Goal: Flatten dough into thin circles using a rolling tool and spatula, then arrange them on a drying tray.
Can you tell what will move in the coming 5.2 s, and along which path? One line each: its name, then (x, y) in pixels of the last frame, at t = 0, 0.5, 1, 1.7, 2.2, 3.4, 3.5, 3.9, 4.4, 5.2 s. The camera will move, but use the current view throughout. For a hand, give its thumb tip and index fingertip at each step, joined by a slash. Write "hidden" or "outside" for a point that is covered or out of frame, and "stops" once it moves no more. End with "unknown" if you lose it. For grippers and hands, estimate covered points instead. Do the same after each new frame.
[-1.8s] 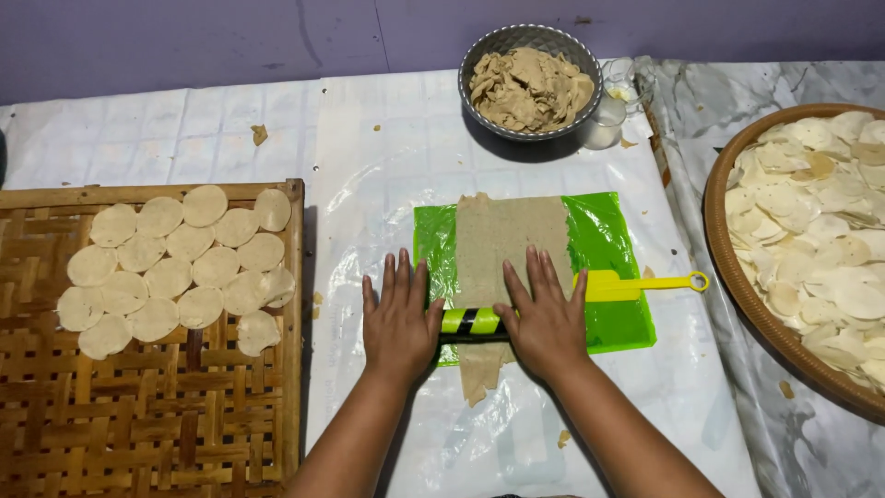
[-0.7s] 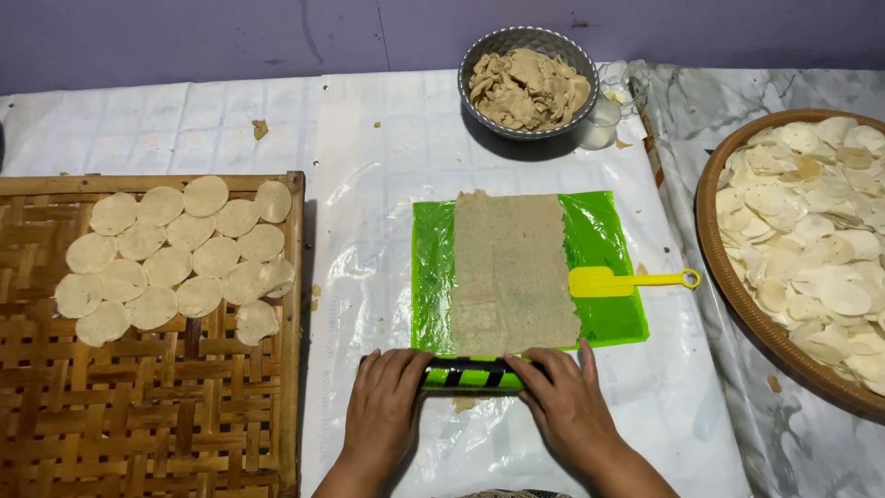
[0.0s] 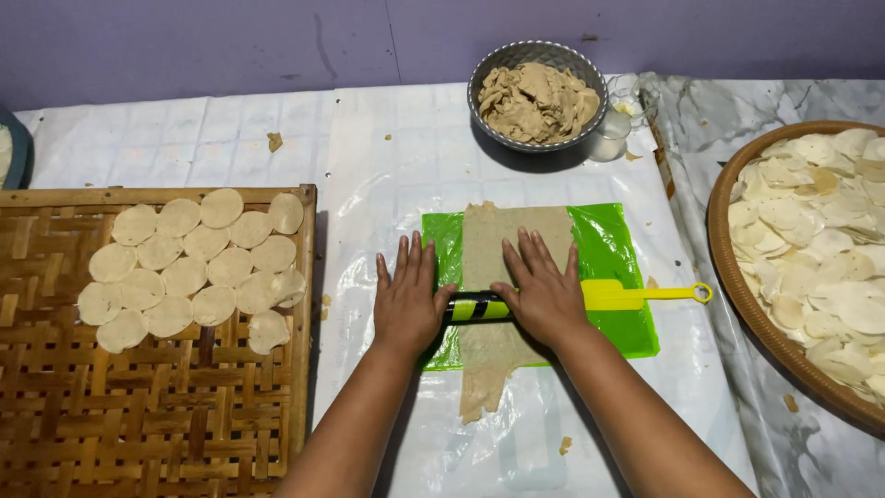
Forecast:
green and black striped rolling pin: (477, 307) (481, 306) (481, 306) (481, 306) (481, 306) (532, 270) (537, 271) (474, 342) (471, 299) (469, 300)
yellow spatula: (636, 293) (636, 293) (632, 326) (536, 375) (622, 339) (638, 330) stops
small dough scrap: (481, 393) (481, 393) (481, 393) (481, 393) (499, 400) (456, 352) (456, 345) (441, 322) stops
left hand: (456, 283)/(431, 244) (479, 432)/(485, 403) (476, 442)/(488, 410) (475, 443)/(486, 410) (498, 408)/(494, 401) (461, 333)/(460, 331) (458, 321)/(463, 314) (429, 319)/(422, 282) (433, 240)/(423, 218) (426, 319)/(428, 280)
right hand: (491, 283)/(505, 244) (620, 298)/(615, 261) (662, 355)/(652, 326) (553, 382)/(550, 370) (633, 359)/(633, 342) (565, 317)/(581, 278) (572, 321)/(589, 281) (511, 366)/(505, 322) (492, 260)/(500, 238) (518, 318)/(507, 281)

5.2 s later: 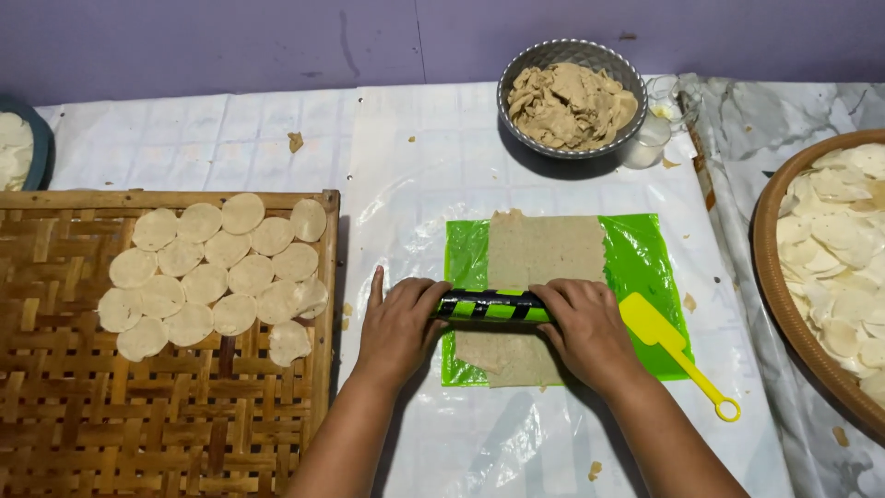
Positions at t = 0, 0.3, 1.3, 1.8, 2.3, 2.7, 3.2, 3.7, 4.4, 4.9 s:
green and black striped rolling pin: (489, 306) (492, 333) (554, 375) (576, 358) (545, 349) stops
yellow spatula: (673, 347) (673, 347) (661, 334) (671, 199) (604, 84) (585, 95) (584, 103) (563, 103) (591, 99) (597, 99)
lump of dough: hidden hidden hidden hidden hidden hidden hidden (537, 104) (532, 101) (465, 260)
left hand: (445, 326)/(448, 285) (469, 303)/(450, 272) (486, 386)/(501, 349) (540, 323)/(528, 302) (543, 119)/(496, 116) (530, 143)/(498, 116) (524, 143)/(488, 121) (523, 139)/(483, 122) (524, 141)/(484, 122) (408, 233)/(411, 221)
right hand: (542, 328)/(531, 288) (526, 295)/(527, 270) (674, 366)/(684, 337) (684, 209)/(684, 209) (610, 88)/(609, 82) (588, 97)/(586, 95) (587, 100)/(585, 106) (570, 118)/(575, 124) (530, 117)/(544, 91) (479, 274)/(473, 244)

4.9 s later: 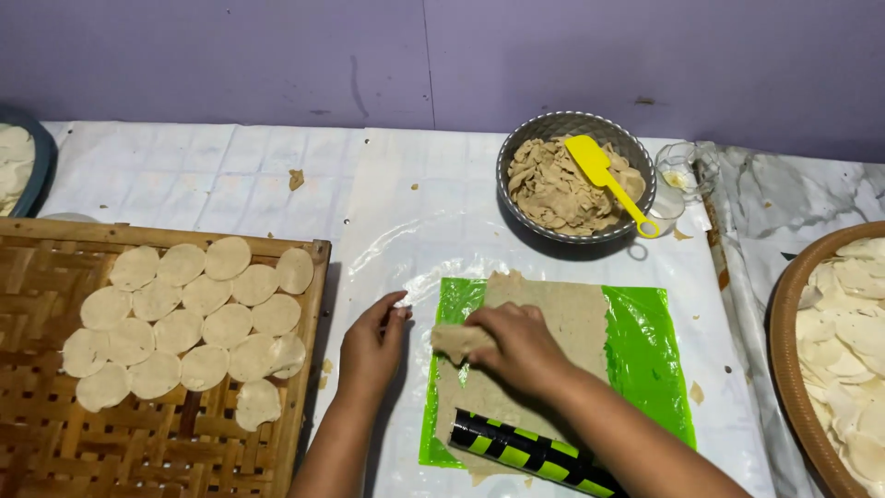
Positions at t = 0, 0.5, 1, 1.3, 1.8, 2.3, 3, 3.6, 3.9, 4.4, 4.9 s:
green and black striped rolling pin: (542, 457) (567, 483) (585, 481) (535, 363) (486, 351) (488, 353) (481, 368) (485, 374) (479, 415) (480, 386) (484, 391)
lump of dough: (459, 342) (494, 363) (492, 359) (461, 372) (461, 372) hidden hidden hidden hidden hidden hidden
left hand: (399, 313)/(404, 297) (505, 320)/(494, 276) (498, 312)/(484, 269) (440, 290)/(441, 257) (438, 319)/(439, 289) (435, 327)/(437, 278) (430, 345)/(427, 309) (434, 321)/(422, 284) (427, 383)/(425, 334) (431, 345)/(421, 304) (438, 336)/(409, 296)
right hand: (472, 364)/(468, 329) outside/(560, 457) outside/(590, 460) (544, 398)/(540, 347) (483, 369)/(497, 323) (516, 309)/(520, 289) (502, 341)/(518, 305) (529, 309)/(551, 284) (520, 386)/(534, 348) (512, 344)/(527, 308) (525, 334)/(544, 303)

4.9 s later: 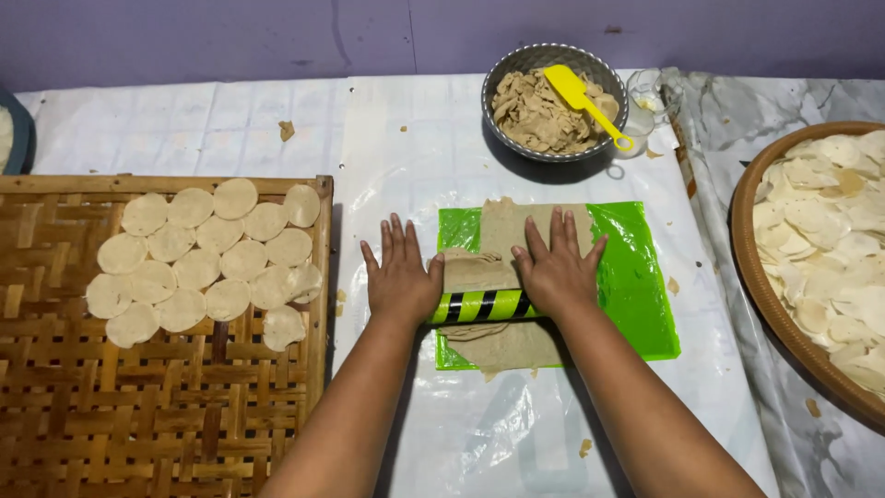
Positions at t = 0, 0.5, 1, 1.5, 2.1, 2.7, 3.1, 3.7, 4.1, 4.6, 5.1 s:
green and black striped rolling pin: (484, 304) (483, 318) (482, 332) (488, 370) (495, 414) (492, 350) (485, 294) (480, 289) (476, 260) (477, 240) (478, 264)
left hand: (440, 253)/(409, 225) (440, 272)/(414, 240) (440, 284)/(400, 247) (438, 339)/(419, 300) (443, 432)/(438, 387) (448, 358)/(427, 318) (445, 251)/(430, 225) (455, 309)/(441, 274) (440, 248)/(436, 244) (437, 208)/(426, 221) (453, 283)/(442, 246)
right hand: (516, 248)/(530, 223) (510, 271)/(522, 242) (512, 278)/(525, 247) (515, 332)/(523, 296) (547, 437)/(547, 389) (523, 366)/(557, 322) (509, 253)/(526, 226) (515, 308)/(509, 273) (497, 275)/(508, 236) (496, 207)/(520, 218) (515, 282)/(517, 248)

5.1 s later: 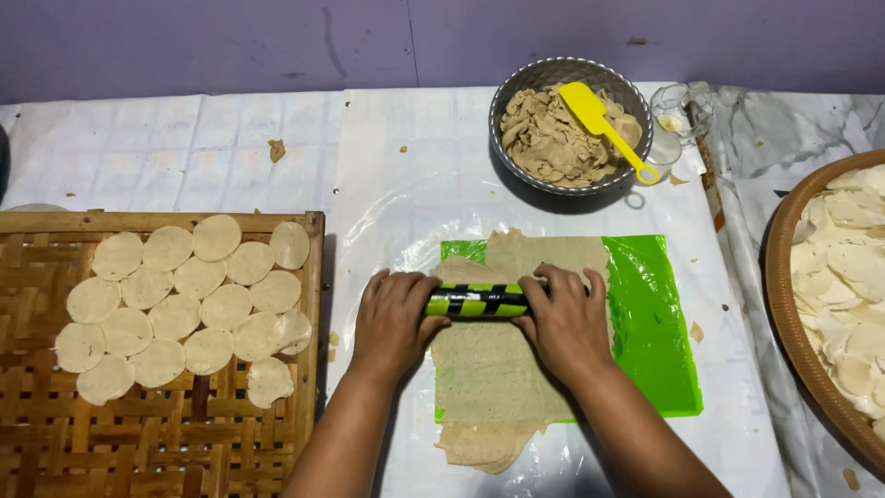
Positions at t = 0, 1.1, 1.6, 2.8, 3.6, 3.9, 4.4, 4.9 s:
green and black striped rolling pin: (478, 300) (476, 301) (477, 293) (480, 233) (470, 261) (467, 234) (471, 226) (486, 329)
left hand: (450, 323)/(438, 280) (435, 275)/(420, 244) (430, 271)/(426, 243) (431, 183)/(420, 166) (426, 222)/(417, 201) (421, 181)/(410, 163) (402, 172)/(401, 144) (440, 298)/(426, 265)
right hand: (520, 319)/(523, 282) (497, 295)/(526, 251) (494, 288)/(513, 245) (509, 255)/(510, 219) (492, 233)/(512, 219) (494, 204)/(507, 200) (508, 255)/(505, 218) (506, 331)/(530, 281)

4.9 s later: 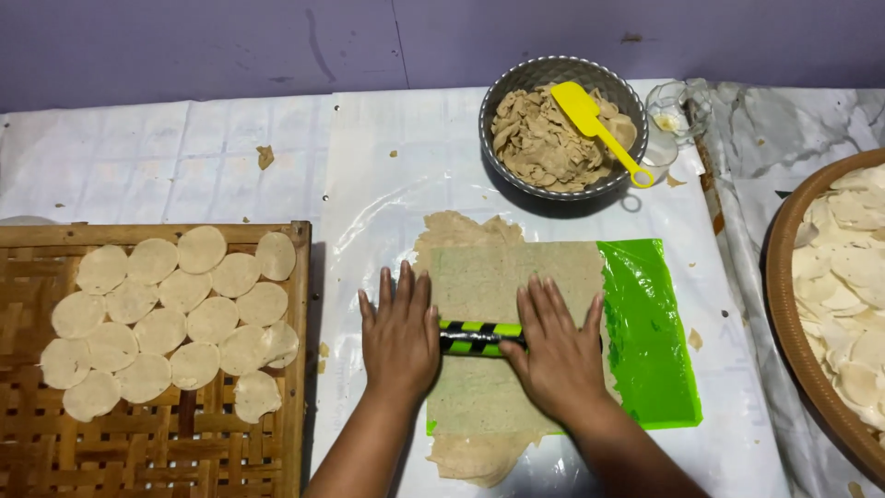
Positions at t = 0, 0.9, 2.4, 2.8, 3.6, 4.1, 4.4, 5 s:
green and black striped rolling pin: (481, 339) (489, 358) (508, 478) (505, 482) (486, 488) (467, 477) stops
yellow spatula: (599, 129) (599, 129) (605, 128) (576, 106) (531, 234) (598, 256) (621, 295) (506, 310)
ragged dough strip: (466, 231) (466, 231) (466, 231) (466, 231) (466, 231) (497, 229) (497, 226) (402, 241)
left hand: (434, 308)/(420, 275) (433, 294)/(413, 270) outside/(453, 457) (454, 481)/(454, 458) (463, 496)/(452, 442) (479, 239)/(490, 207) (485, 226)/(484, 217) (393, 249)/(364, 226)
right hand: (502, 341)/(526, 289) (532, 307)/(549, 269) (620, 165)/(625, 136) (599, 133)/(591, 127) (556, 239)/(543, 237) (623, 277)/(612, 268) (643, 321)/(643, 306) (508, 332)/(513, 308)

